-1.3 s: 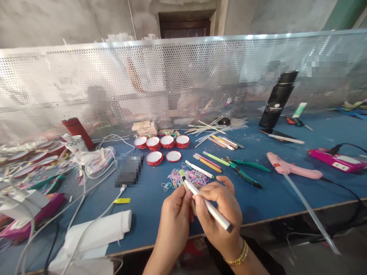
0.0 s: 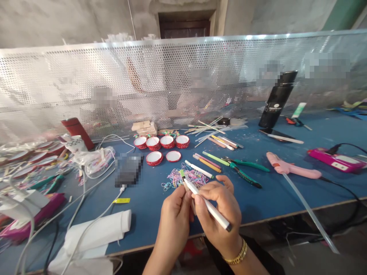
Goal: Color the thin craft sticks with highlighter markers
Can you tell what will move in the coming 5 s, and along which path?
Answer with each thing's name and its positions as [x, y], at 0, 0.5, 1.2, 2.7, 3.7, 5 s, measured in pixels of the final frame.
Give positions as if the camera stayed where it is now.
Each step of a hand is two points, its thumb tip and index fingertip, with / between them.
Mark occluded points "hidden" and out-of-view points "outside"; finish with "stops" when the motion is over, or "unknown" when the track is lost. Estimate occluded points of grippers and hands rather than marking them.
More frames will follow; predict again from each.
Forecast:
white marker with black end: [208, 205] [207, 204] [207, 204] [213, 203] [210, 195] [212, 192]
right hand: [199, 195]/[199, 200] [198, 195]/[199, 199] [199, 194]/[199, 201] [203, 192]/[204, 199] [203, 190]/[201, 185] [205, 186]/[204, 189]

